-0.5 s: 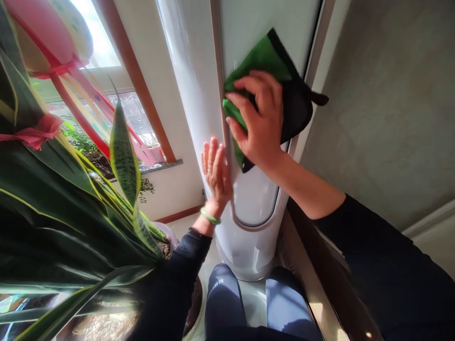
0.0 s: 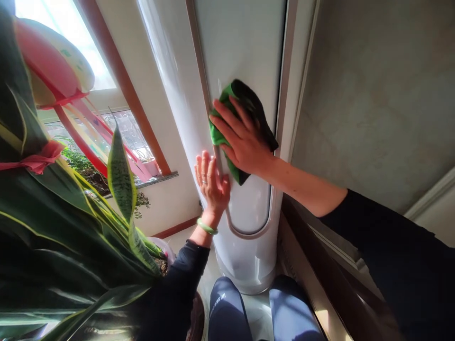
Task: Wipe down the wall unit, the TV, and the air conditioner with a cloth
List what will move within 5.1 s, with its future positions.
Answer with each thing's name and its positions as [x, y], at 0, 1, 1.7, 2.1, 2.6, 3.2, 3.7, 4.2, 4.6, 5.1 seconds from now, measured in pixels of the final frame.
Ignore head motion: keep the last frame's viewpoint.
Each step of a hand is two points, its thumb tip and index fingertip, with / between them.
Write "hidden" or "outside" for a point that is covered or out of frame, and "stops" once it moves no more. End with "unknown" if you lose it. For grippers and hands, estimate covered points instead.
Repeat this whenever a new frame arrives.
green and black cleaning cloth: [242, 128] [258, 176] [259, 199] [256, 228] [243, 208] [246, 236] [270, 225] [273, 227] [269, 207] [268, 224]
right hand: [222, 145]/[207, 119] [235, 178]/[240, 156] [232, 202]/[244, 182] [241, 235]/[246, 219] [249, 212]/[244, 194] [250, 235]/[242, 233] [274, 229]/[259, 225] [282, 235]/[266, 229] [271, 220]/[264, 199] [268, 229]/[267, 212]

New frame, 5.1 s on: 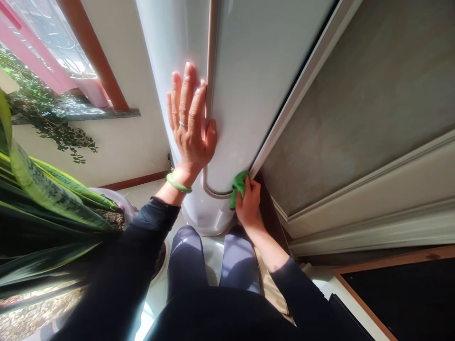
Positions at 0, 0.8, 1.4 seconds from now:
green and black cleaning cloth: [240, 188] [240, 189] [274, 120]
left hand: [219, 119]/[204, 84] [226, 125]/[199, 71] [217, 116]/[195, 56]
right hand: [239, 191]/[241, 176] [242, 190]/[241, 175] [256, 117]/[287, 89]

